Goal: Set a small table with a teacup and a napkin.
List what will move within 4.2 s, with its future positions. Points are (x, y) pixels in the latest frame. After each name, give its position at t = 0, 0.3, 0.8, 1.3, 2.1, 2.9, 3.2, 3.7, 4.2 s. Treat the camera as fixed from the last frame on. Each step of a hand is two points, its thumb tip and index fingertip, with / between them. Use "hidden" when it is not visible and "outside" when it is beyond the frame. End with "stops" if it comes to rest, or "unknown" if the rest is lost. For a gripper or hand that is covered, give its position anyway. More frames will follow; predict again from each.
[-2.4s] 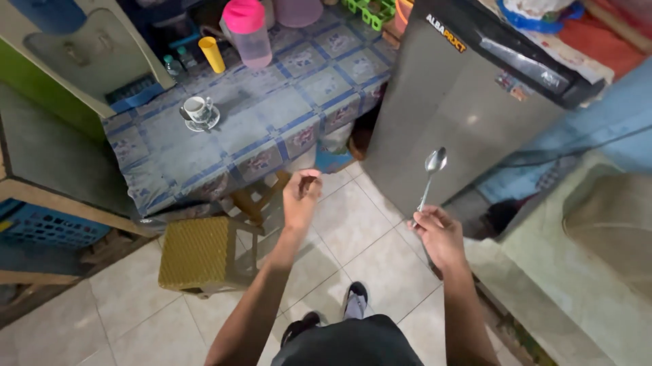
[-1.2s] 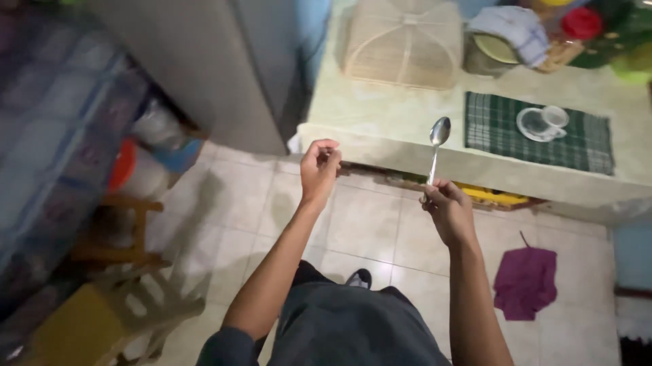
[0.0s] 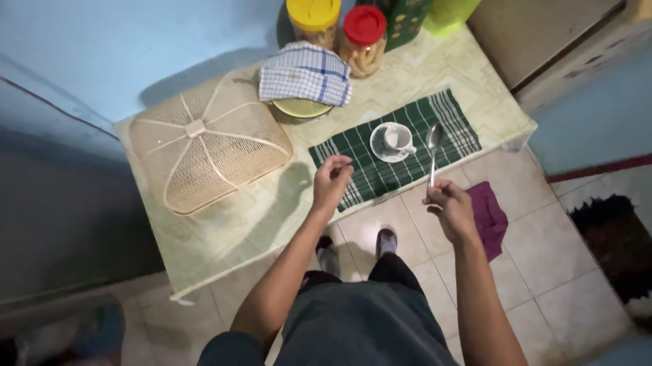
metal spoon: (433, 161) (432, 134) (403, 135) (396, 139) hidden (396, 128) (396, 128) (396, 128) hidden
white and blue checked napkin: (306, 76) (306, 76) (306, 76) (306, 76) (306, 76) (298, 57) (289, 21) (279, 29) (266, 140)
left hand: (350, 168)/(349, 162) (369, 155)/(367, 150) (393, 145)/(379, 144) (390, 145)/(381, 144) (321, 115)/(312, 108) (315, 58)/(300, 29) (286, 42)/(264, 22) (216, 33)/(204, 32) (241, 128)/(241, 133)
right hand: (432, 189)/(431, 187) (437, 162)/(436, 156) (415, 154)/(410, 151) (408, 151)/(410, 150) (374, 94)/(374, 83) (317, 34)/(310, 18) outside outside (293, 95)/(292, 84)

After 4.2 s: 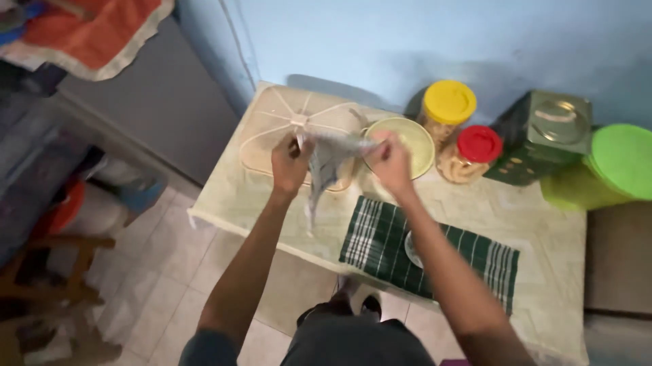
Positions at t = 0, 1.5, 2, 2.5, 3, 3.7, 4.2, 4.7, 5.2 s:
white and blue checked napkin: (328, 163) (68, 350) outside outside outside outside outside outside outside
left hand: (311, 140)/(309, 143) outside outside outside outside outside outside outside outside
right hand: (368, 148)/(374, 141) (28, 311)/(35, 311) outside outside outside outside outside (52, 156)/(49, 149) (48, 153)/(47, 147)

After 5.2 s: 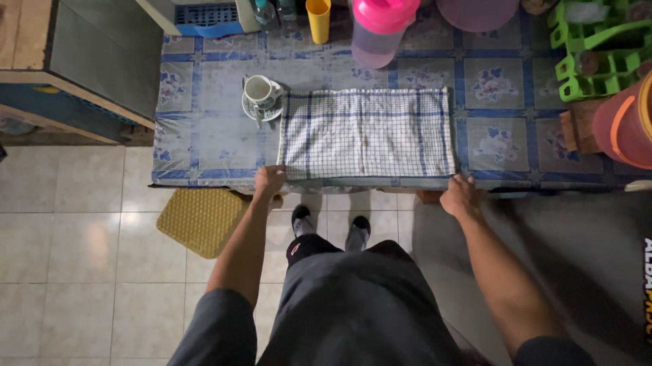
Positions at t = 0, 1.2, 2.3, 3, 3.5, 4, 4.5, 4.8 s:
left hand: (285, 174)/(283, 165) (307, 189)/(297, 170) (332, 130)/(321, 106) (315, 124)/(297, 105) (312, 146)/(296, 122) (306, 156)/(294, 131) (282, 150)/(266, 132) (248, 128)/(233, 114)
right hand: (448, 194)/(453, 178) (436, 181)/(438, 173) (375, 132)/(385, 110) (408, 119)/(424, 99) (407, 141)/(422, 119) (411, 150)/(428, 129) (401, 142)/(404, 133) (346, 104)/(346, 97)

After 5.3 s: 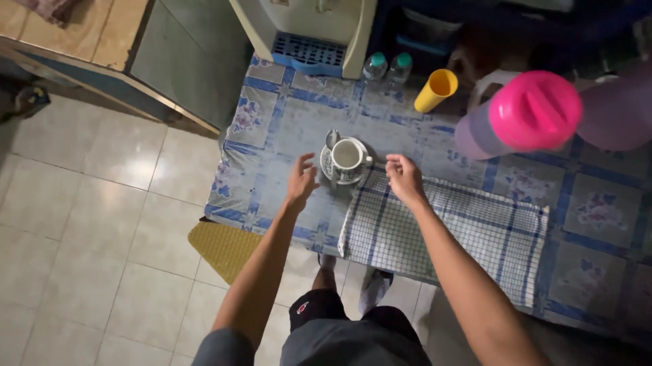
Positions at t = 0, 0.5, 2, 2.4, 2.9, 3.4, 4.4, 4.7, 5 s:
white teacup: (347, 157) (348, 156) (305, 159) (255, 174) (254, 167) stops
patterned saucer: (344, 164) (344, 164) (344, 164) (344, 164) (344, 164) (343, 156) (367, 153) (415, 190) (441, 222)
metal spoon: (332, 160) (333, 159) (291, 162) (241, 183) (234, 186) stops
left hand: (314, 168)/(312, 155) (323, 165)/(325, 156) (298, 181)/(290, 173) (251, 201)/(243, 199) (247, 199)/(227, 196) (317, 187)/(309, 185) (351, 166)/(339, 151) (392, 192)/(392, 184) (419, 222)/(417, 215)
right hand: (389, 163)/(387, 157) (378, 152)/(372, 148) (326, 167)/(328, 161) (277, 176)/(278, 170) (293, 175)/(290, 161) (364, 172)/(368, 159) (390, 159)/(388, 164) (437, 201)/(435, 203) (462, 236)/(460, 236)

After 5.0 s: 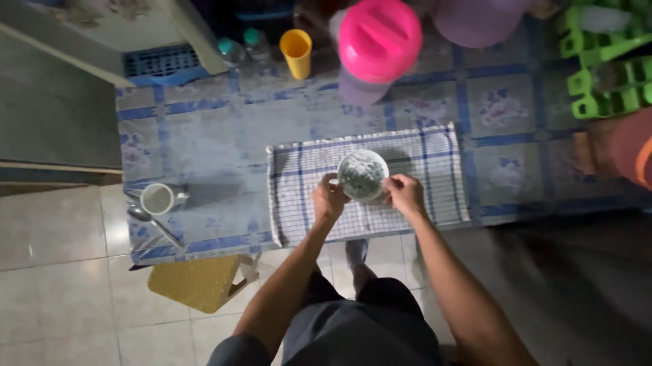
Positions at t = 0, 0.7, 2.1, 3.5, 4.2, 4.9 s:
white teacup: (158, 199) (158, 199) (170, 199) (369, 184) stops
metal spoon: (156, 226) (156, 226) (159, 226) (319, 175) (372, 159) (405, 171)
left hand: (343, 184)/(340, 177) (327, 190)/(317, 179) (174, 238)/(160, 240) (323, 194)/(318, 194) (369, 195)/(369, 186) (362, 196)/(361, 190)
right hand: (386, 180)/(386, 181) (389, 182)/(395, 174) (190, 199)/(197, 198) (382, 198)/(378, 201) (398, 180)/(397, 176) (404, 182)/(403, 180)

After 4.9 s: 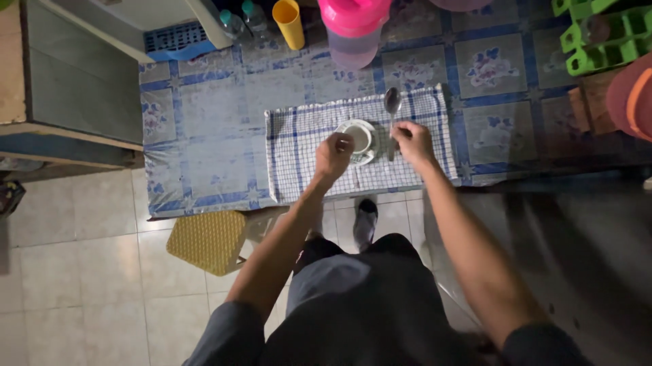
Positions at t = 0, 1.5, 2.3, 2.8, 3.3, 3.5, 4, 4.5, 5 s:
metal spoon: (392, 120) (371, 126) stops
left hand: (350, 143)/(350, 139) (292, 116)/(297, 109) (291, 103)/(291, 103) (306, 140)/(301, 127) (303, 169)/(295, 145) (305, 168)/(296, 144) (316, 161)/(317, 112) (314, 162)/(311, 114) (327, 169)/(318, 136)
right hand: (391, 129)/(391, 129) (402, 105)/(402, 92) (405, 90)/(405, 85) (410, 123)/(416, 103) (416, 153)/(422, 131) (415, 151)/(427, 123) (415, 140)/(390, 97) (411, 152)/(404, 93) (404, 154)/(406, 130)

